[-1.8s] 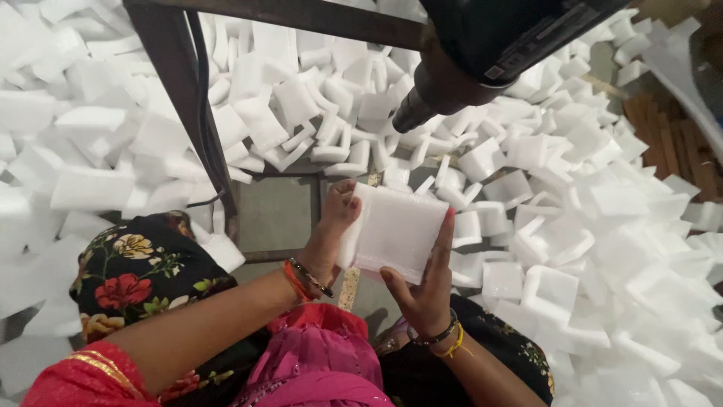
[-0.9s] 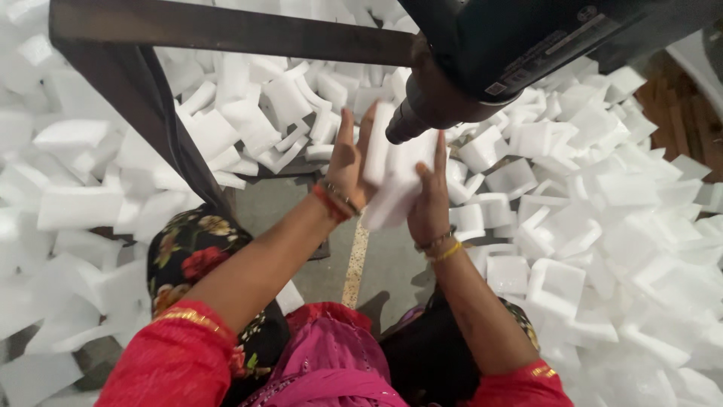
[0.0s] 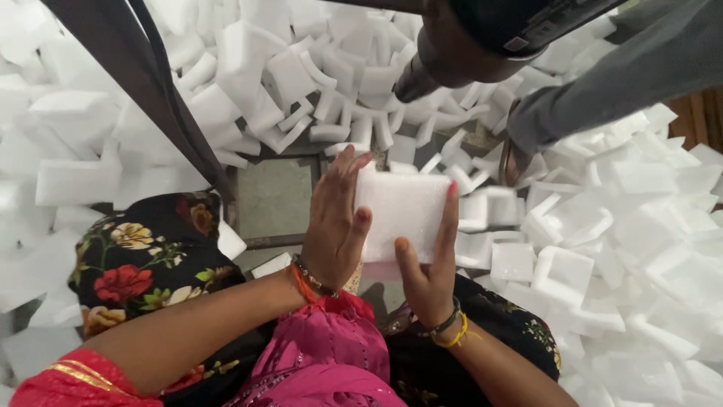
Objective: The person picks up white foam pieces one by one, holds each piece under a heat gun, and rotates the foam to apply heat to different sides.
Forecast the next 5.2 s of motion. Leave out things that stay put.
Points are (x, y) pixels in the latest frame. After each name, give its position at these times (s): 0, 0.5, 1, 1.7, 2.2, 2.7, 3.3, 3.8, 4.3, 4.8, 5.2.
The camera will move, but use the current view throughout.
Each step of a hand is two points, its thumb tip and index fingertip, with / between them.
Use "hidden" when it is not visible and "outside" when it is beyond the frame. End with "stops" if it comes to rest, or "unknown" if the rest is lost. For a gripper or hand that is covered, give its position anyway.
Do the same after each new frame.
white L-shaped foam piece: (407, 220) (411, 246) (406, 235) (409, 233) (414, 224) (418, 89) (416, 238) (413, 257) (400, 242) hidden hidden
flat white foam square: (364, 203) (366, 204) (354, 225) (361, 233) (370, 225) (397, 90) (376, 237) (377, 259) (367, 238) hidden hidden
flat white foam square: (272, 266) (272, 266) (272, 266) (272, 266) (272, 266) (272, 266) (272, 266) (272, 266) (272, 266) (272, 266) (262, 288)
left hand: (365, 209)/(360, 158) (382, 251)/(366, 184) (389, 267)/(355, 161) (379, 230)/(375, 184) (347, 192)/(384, 178) (361, 54)/(385, 60) (390, 282)/(369, 214) (397, 322)/(363, 240) (381, 295)/(355, 221) (291, 236)/(293, 188) (248, 236)/(252, 231)
right hand: (400, 242)/(455, 187) (398, 274)/(460, 231) (399, 284)/(465, 194) (391, 254)/(454, 212) (392, 241)/(455, 187) (413, 127)/(421, 81) (415, 262)/(460, 224) (403, 289)/(438, 259) (403, 256)/(429, 208) (515, 226)/(514, 202) (284, 287)/(278, 252)

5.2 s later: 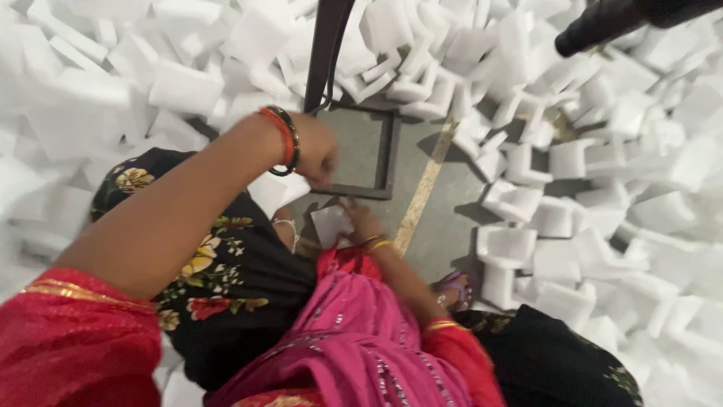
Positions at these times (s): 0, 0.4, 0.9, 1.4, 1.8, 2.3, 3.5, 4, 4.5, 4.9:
flat white foam square: (331, 225) (338, 239) (404, 259) stops
white L-shaped foam piece: hidden hidden (404, 184) (467, 219) (508, 215) (669, 200) (479, 219) (495, 188) (487, 183) (499, 131)
flat white foam square: hidden hidden (388, 119) (446, 159) (432, 158) (389, 138) (476, 162) (445, 163) (455, 124) (473, 93)
left hand: (325, 175)/(327, 173) (256, 145)/(258, 141) (367, 190)/(360, 168) (434, 211)/(435, 210) (456, 228)/(479, 212) (384, 134)/(379, 119) (460, 152)/(483, 170) (450, 153)/(449, 124) (450, 143)/(447, 110) (449, 60)/(493, 70)
right hand: (337, 239)/(336, 205) (349, 243)/(350, 214) (416, 154)/(415, 128) (444, 264)/(489, 219) (495, 246)/(579, 192) (620, 233)/outside (462, 248)/(564, 204) (470, 228)/(563, 176) (464, 217)/(551, 169) (531, 122)/(526, 91)

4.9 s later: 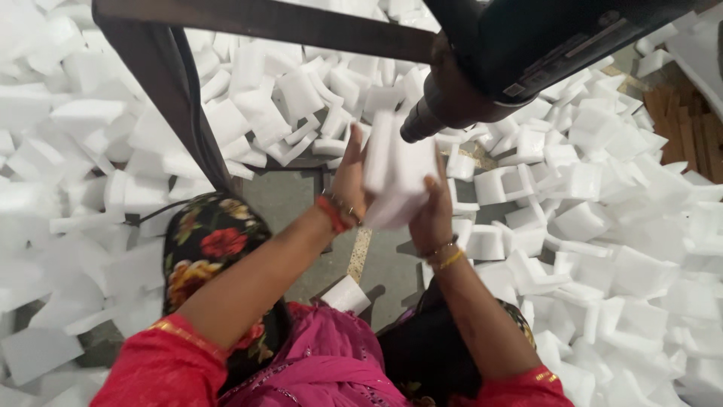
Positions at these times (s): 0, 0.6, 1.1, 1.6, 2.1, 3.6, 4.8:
white L-shaped foam piece: (407, 181) (427, 218) (401, 276) (400, 258) (391, 262) (398, 268) (559, 180)
flat white foam square: (380, 150) (389, 210) (355, 273) (342, 255) (342, 263) (350, 252) (531, 181)
left hand: (353, 125)/(395, 127) (379, 181)/(393, 145) (372, 293)/(359, 211) (384, 295)/(344, 195) (372, 280)/(346, 215) (366, 285)/(368, 233) (360, 301)/(346, 253)
right hand: (429, 175)/(425, 144) (432, 238)/(468, 187) (403, 304)/(449, 238) (389, 319)/(463, 235) (376, 302)/(446, 238) (394, 302)/(452, 259) (510, 243)/(509, 226)

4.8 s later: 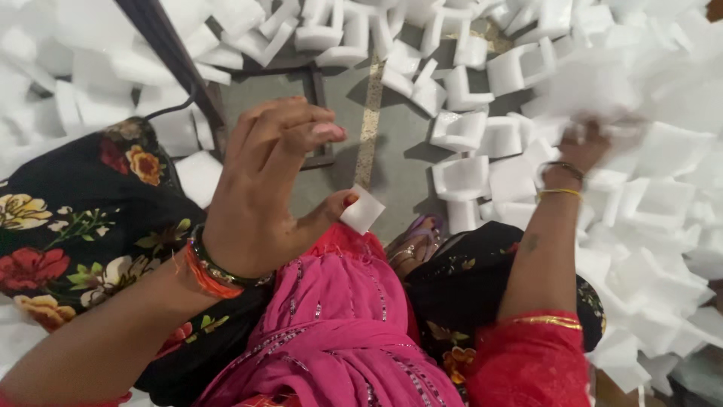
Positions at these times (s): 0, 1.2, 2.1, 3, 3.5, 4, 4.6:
flat white foam square: (361, 209) (207, 86) (296, 162) (378, 231) (356, 198) (343, 186) (346, 183)
white L-shaped foam piece: hidden hidden (388, 218) (381, 275) (424, 206) (400, 201) (400, 199)
left hand: (352, 196)/(330, 139) (237, 127)/(225, 60) (316, 158)/(320, 141) (377, 212)/(401, 266) (361, 167)/(393, 152) (343, 140)/(378, 134) (346, 133)/(379, 123)
right hand: (534, 165)/(533, 146) (206, 162)/(210, 146) (438, 219)/(422, 199) (409, 272)/(409, 268) (419, 235)/(478, 180) (384, 244)/(451, 168) (381, 240)/(449, 174)

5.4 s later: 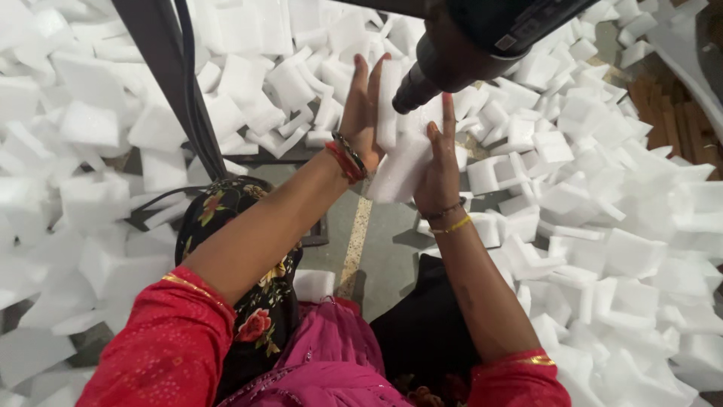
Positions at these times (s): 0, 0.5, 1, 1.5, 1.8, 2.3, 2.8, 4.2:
flat white foam square: (389, 104) (372, 230) (359, 231) (358, 249) (364, 249) (365, 204) (392, 118) (376, 228)
white L-shaped foam piece: (409, 153) (409, 251) (409, 245) (405, 246) (409, 246) (413, 205) (428, 105) (408, 238)
left hand: (356, 63)/(395, 58) (368, 221)/(382, 180) (396, 281)/(366, 167) (377, 255)/(362, 190) (370, 249)/(366, 200) (332, 180)/(369, 162) (352, 86)/(391, 74) (368, 254)/(387, 201)
right hand: (429, 130)/(443, 90) (398, 276)/(453, 227) (423, 288)/(458, 196) (391, 287)/(453, 215) (390, 277)/(452, 220) (404, 215)/(437, 182) (409, 125)/(432, 87) (432, 281)/(466, 232)

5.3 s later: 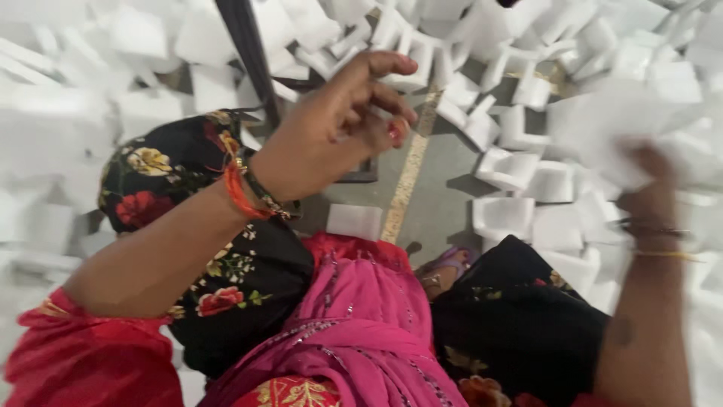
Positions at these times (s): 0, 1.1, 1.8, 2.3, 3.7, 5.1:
white L-shaped foam piece: (355, 220) (535, 216) (377, 245) (413, 123) outside (389, 148)
flat white foam square: hidden (304, 197) (396, 169) (387, 150) (429, 22) (360, 161)
left hand: (395, 145)/(399, 76) (306, 183)/(303, 177) (365, 137)/(421, 162) (392, 138)/(389, 108) outside (388, 175)/(370, 107)
right hand: (603, 161)/(603, 162) (523, 199)/(506, 169) (419, 241)/(440, 206) (427, 212)/(508, 140) (493, 77)/(505, 26) (402, 225)/(485, 147)

